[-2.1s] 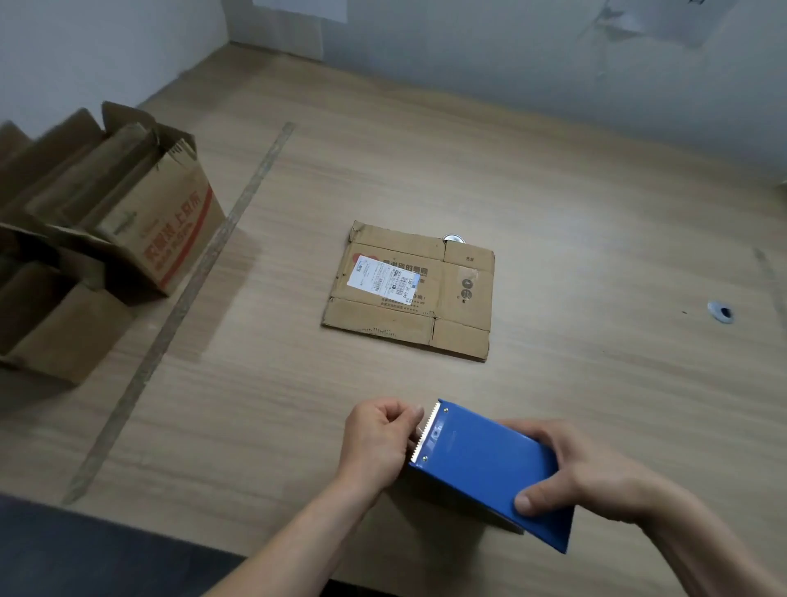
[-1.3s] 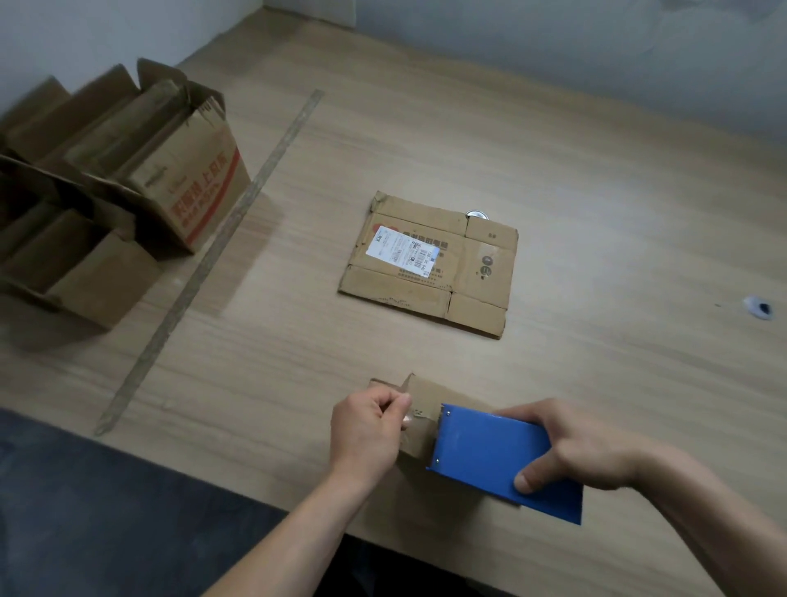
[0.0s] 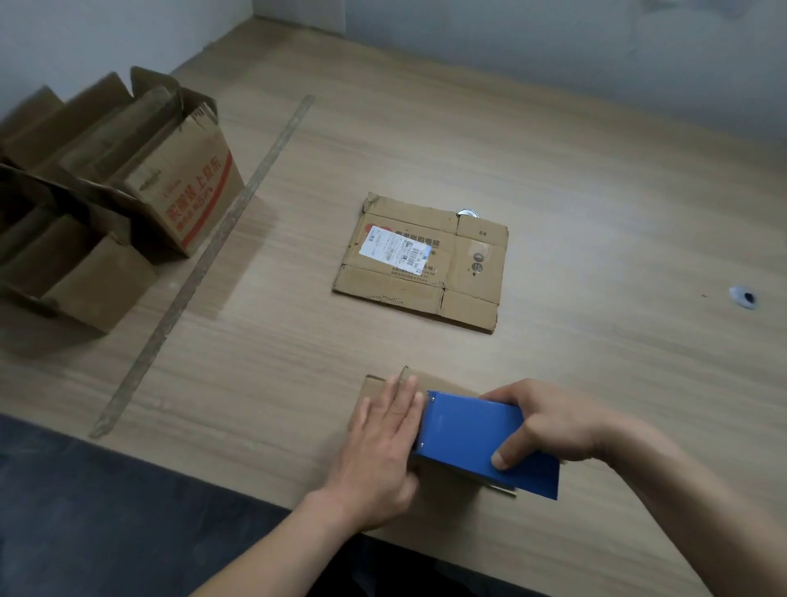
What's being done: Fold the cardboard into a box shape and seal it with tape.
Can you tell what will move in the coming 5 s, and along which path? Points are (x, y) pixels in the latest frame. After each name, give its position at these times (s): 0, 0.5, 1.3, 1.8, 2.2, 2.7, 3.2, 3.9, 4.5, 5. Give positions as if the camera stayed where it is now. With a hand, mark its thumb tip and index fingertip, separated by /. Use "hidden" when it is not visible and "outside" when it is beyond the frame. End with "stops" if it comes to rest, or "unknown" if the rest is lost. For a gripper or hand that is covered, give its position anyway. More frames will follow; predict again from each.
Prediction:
blue tape dispenser: (488, 441) (586, 466) (591, 476) (582, 473) (547, 504) (695, 480) (601, 424) (577, 418) (582, 402) (589, 396)
small narrow cardboard box: (421, 433) (462, 429) (470, 430) (466, 423) (461, 426) (472, 425) (464, 486) stops
left hand: (411, 455)/(420, 382) (402, 464)/(414, 392) (436, 474)/(429, 388) (469, 471)/(446, 389) (476, 472)/(513, 415) (499, 461)/(482, 377) (494, 364)/(536, 398) (497, 356)/(540, 386) (518, 390)/(539, 389) (499, 352)/(526, 371)
right hand: (494, 459)/(471, 426) (604, 495)/(559, 448) (587, 494)/(583, 473) (568, 484)/(582, 462) (532, 500)/(541, 481) (684, 502)/(684, 474) (625, 458)/(576, 405) (590, 443)/(548, 396) (599, 427)/(548, 380) (609, 420)/(558, 378)

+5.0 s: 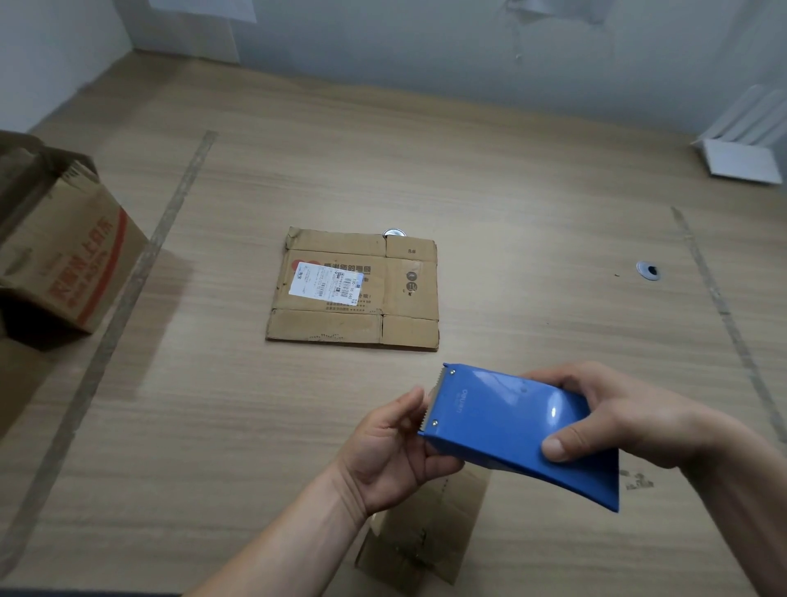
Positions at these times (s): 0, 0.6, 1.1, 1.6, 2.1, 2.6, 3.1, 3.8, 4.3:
blue tape dispenser: (523, 427) (514, 441) (600, 510) (582, 514) (568, 507) (562, 504) (592, 522) (514, 519) (599, 477)
small narrow cardboard box: (430, 519) (430, 519) (430, 519) (430, 519) (437, 496) (440, 497) (444, 495) (439, 493) (444, 443)
left hand: (436, 391)/(467, 398) (440, 404)/(443, 420) (401, 378)/(401, 397) (401, 395)/(403, 411) (419, 414)/(415, 410) (489, 562)/(494, 437) (478, 550)/(499, 446) (485, 549)/(497, 445) (510, 464)/(483, 375)
right hand: (543, 456)/(494, 409) (526, 469)/(487, 419) (621, 547)/(561, 473) (592, 541)/(548, 479) (579, 530)/(541, 487) (570, 528)/(534, 482) (603, 551)/(567, 507) (497, 516)/(506, 494) (607, 504)/(584, 446)

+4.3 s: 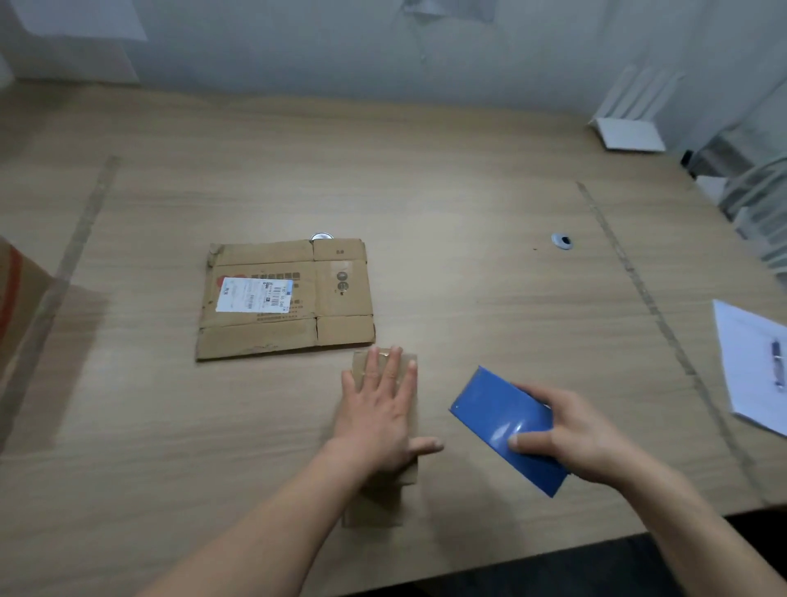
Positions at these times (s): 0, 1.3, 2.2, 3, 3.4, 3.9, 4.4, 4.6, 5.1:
blue tape dispenser: (510, 428) (482, 455) (502, 446) (469, 449) (467, 450) (441, 472) (493, 404) (518, 394) (530, 426)
left hand: (442, 435)/(410, 357) (333, 405)/(332, 410) (319, 421)/(322, 427) (341, 429)/(343, 452) (440, 498)/(423, 406) (393, 474)/(402, 427) (410, 500)/(400, 424) (412, 499)/(400, 421) (412, 496)/(401, 418)
right hand: (516, 450)/(497, 404) (507, 481)/(452, 414) (522, 467)/(470, 422) (473, 468)/(445, 434) (466, 463)/(446, 437) (431, 478)/(434, 454) (489, 422)/(493, 370) (513, 414)/(536, 369) (529, 427)/(534, 430)

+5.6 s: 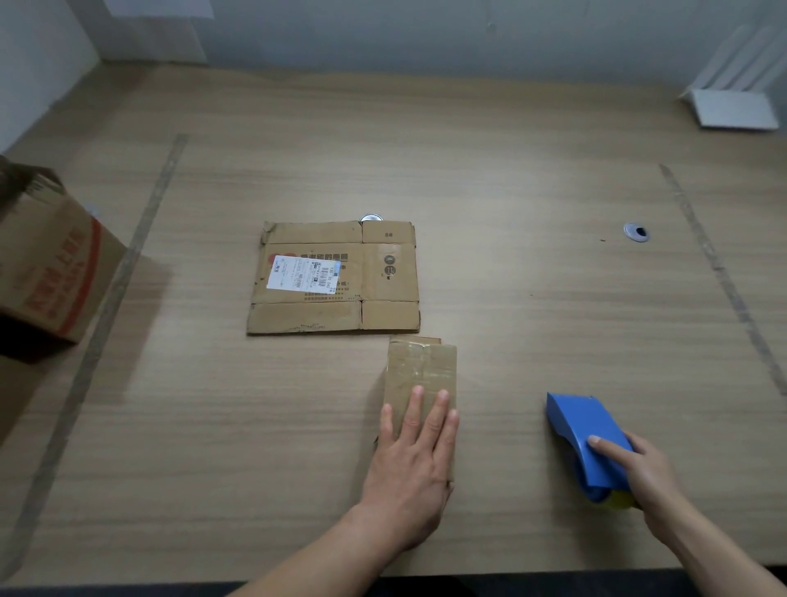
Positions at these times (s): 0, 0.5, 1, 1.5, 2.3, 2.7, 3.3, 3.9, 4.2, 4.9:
blue tape dispenser: (593, 443) (596, 427) stops
small narrow cardboard box: (419, 416) (417, 411) (417, 406) (412, 409) (419, 421) (391, 403) (359, 412) (150, 398) (25, 382) outside
left hand: (447, 492)/(443, 413) (428, 468)/(441, 429) (432, 463)/(445, 429) (420, 480)/(435, 440) (365, 426)/(383, 437) (283, 381)/(325, 390) (298, 440)/(295, 428) (45, 440)/(61, 441) outside outside
right hand: (587, 444)/(598, 439) (421, 384)/(445, 325) (406, 361)/(417, 352) (408, 359)/(420, 358) (443, 329)/(444, 367) (515, 355)/(456, 366) (399, 393)/(401, 375) (181, 339)/(174, 332) (35, 321)/(56, 297) outside/(47, 291)

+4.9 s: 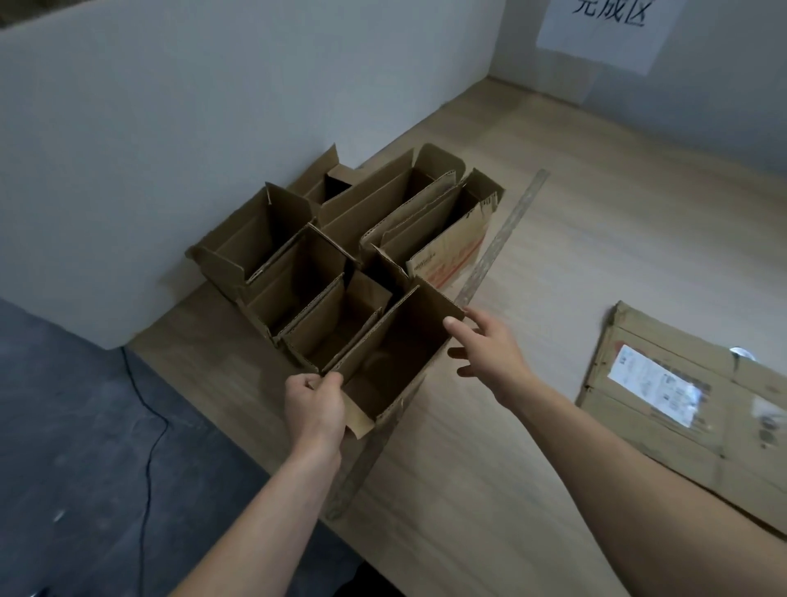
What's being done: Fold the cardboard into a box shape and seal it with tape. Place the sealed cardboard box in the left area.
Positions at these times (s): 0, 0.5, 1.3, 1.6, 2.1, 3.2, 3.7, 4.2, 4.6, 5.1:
cardboard box with white shipping label and 06 mark: (695, 409) (695, 409) (696, 400) (701, 410) outside outside outside outside outside outside
left hand: (334, 373)/(322, 371) (555, 449)/(535, 398) (623, 452)/(613, 374) (629, 440)/(615, 377) (784, 448)/(764, 425) outside/(766, 520) (784, 578)/outside outside/(764, 570) outside/(776, 577) outside
right hand: (446, 315)/(465, 300) (616, 406)/(624, 386) (735, 513)/outside (730, 511)/outside outside outside outside outside outside outside

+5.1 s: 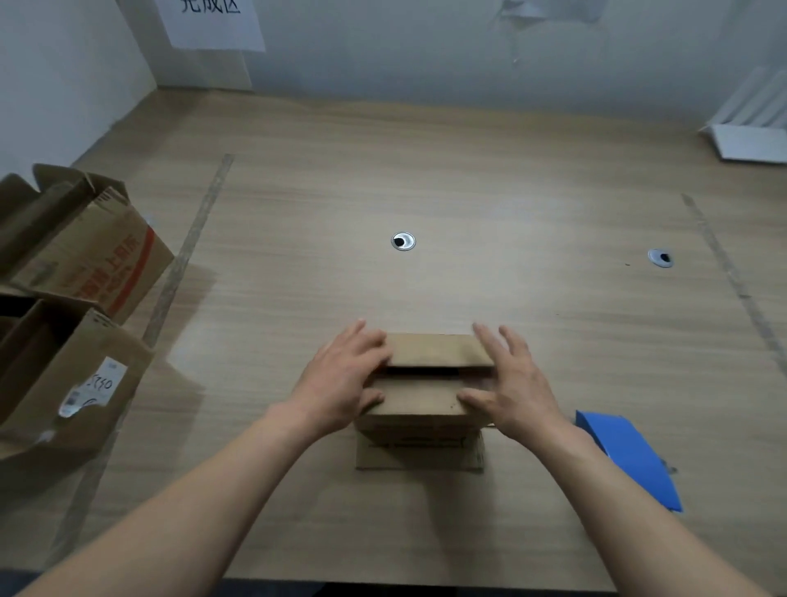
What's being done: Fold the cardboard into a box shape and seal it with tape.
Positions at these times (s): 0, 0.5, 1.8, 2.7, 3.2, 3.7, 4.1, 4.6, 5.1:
blue tape dispenser: (631, 458) (631, 458) (619, 464) (557, 400) (443, 386) (443, 398) (480, 401) (461, 401) (458, 403)
cardboard box with white shipping label and 06 mark: (425, 394) (422, 403) (431, 416) (430, 418) (405, 434) (405, 434) (405, 434) (405, 434) (408, 424)
left hand: (382, 393)/(388, 345) (393, 398)/(370, 354) (423, 414)/(419, 399) (413, 416)/(423, 376) (407, 353)/(409, 366) (386, 354)/(391, 387) (346, 351)/(356, 379) (326, 376)/(339, 397) (347, 385)/(349, 414)
right hand: (461, 392)/(479, 324) (462, 407)/(469, 373) (623, 450)/(633, 470) (574, 429)/(552, 405) (453, 410)/(431, 382) (454, 419)/(427, 382) (484, 415)/(461, 386) (458, 412)/(451, 394) (453, 413)/(447, 397)

